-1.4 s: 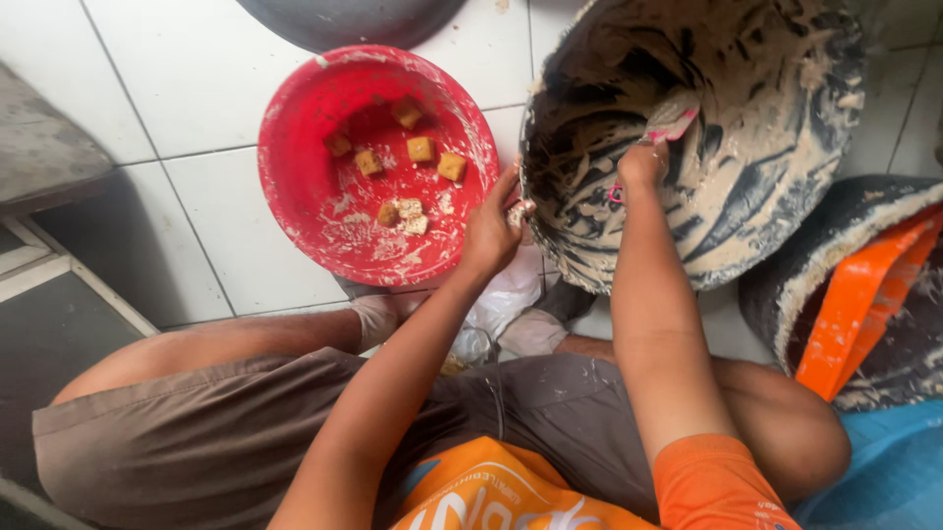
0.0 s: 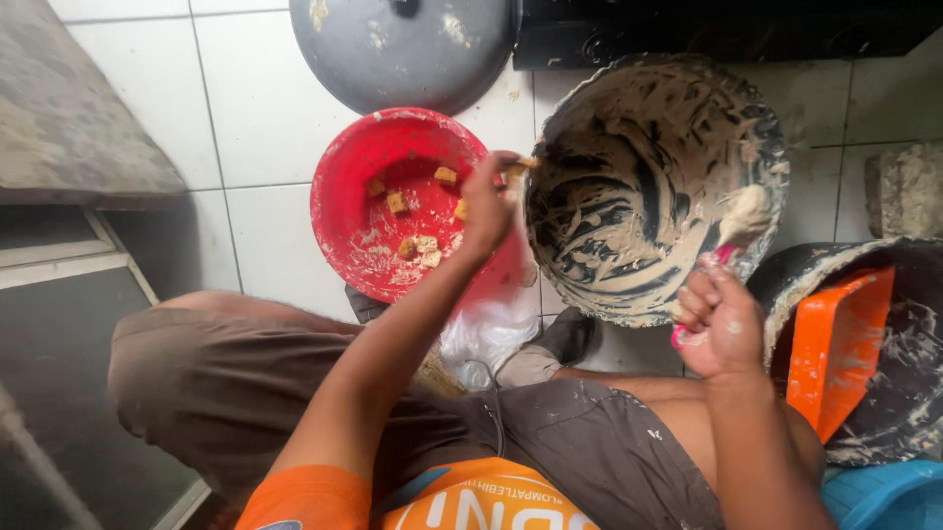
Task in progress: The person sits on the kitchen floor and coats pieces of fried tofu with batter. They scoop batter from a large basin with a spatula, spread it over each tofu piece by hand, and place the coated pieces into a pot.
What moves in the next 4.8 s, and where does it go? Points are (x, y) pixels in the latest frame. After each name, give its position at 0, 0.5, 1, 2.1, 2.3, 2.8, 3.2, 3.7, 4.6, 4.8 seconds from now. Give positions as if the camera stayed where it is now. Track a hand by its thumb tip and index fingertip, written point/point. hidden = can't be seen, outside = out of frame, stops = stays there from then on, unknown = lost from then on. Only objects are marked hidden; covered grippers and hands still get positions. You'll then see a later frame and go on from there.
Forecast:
pink spatula: (728, 247) (765, 282) (774, 289) (773, 299) (762, 279) (768, 278) (795, 278) (794, 270) (736, 232) (752, 249)
fried tofu piece: (519, 166) (708, 296) (719, 299) (724, 277) (721, 235) (734, 256) (602, 204) hidden hidden hidden
fried tofu piece: (445, 175) (445, 175) (445, 175) (445, 175) (445, 175) (445, 175) (445, 175) (472, 170) (529, 160) (671, 269)
left hand: (518, 173)/(519, 155) (705, 295)/(703, 276) (688, 303)/(699, 294) (729, 288)/(734, 245) (713, 254)/(715, 210) (727, 268)/(743, 235) (610, 194)/(615, 202) (525, 61)/(498, 19) (518, 176)/(525, 154) (666, 278)/(675, 266)
right hand: (713, 259)/(712, 269) (728, 305)/(723, 302) (739, 313)/(729, 305) (767, 328)/(783, 321) (760, 313)/(762, 310) (775, 320)/(753, 313) (802, 304)/(767, 312) (806, 291)/(766, 304) (697, 266)/(697, 256) (698, 283)/(705, 270)

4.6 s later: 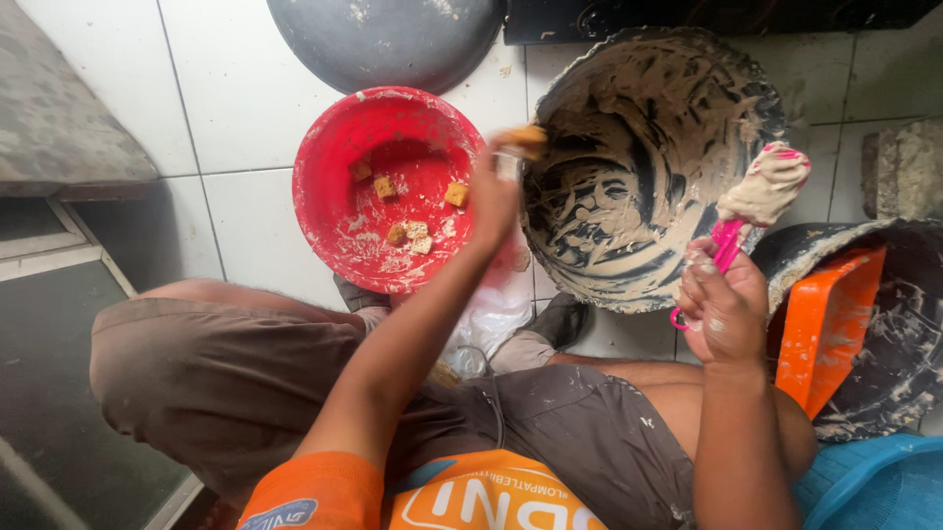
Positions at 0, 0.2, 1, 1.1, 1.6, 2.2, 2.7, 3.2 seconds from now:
pink spatula: (738, 221) (754, 239) (800, 284) (785, 285) (747, 280) (735, 286) (718, 277) (748, 260)
fried tofu piece: (522, 141) (679, 272) (722, 327) (713, 298) (743, 303) (697, 265) (726, 289) (604, 131)
left hand: (511, 161)/(519, 137) (664, 268)/(673, 255) (693, 295)/(699, 301) (677, 280)/(685, 279) (698, 307)/(715, 249) (679, 252)/(705, 194) (691, 274)/(761, 217) (606, 131)/(598, 104)
right hand: (697, 256)/(696, 246) (698, 274)/(704, 260) (740, 313)/(739, 305) (731, 312)/(720, 310) (747, 324)/(727, 312) (741, 317)/(751, 307) (727, 323)/(705, 312) (746, 303)/(712, 290)

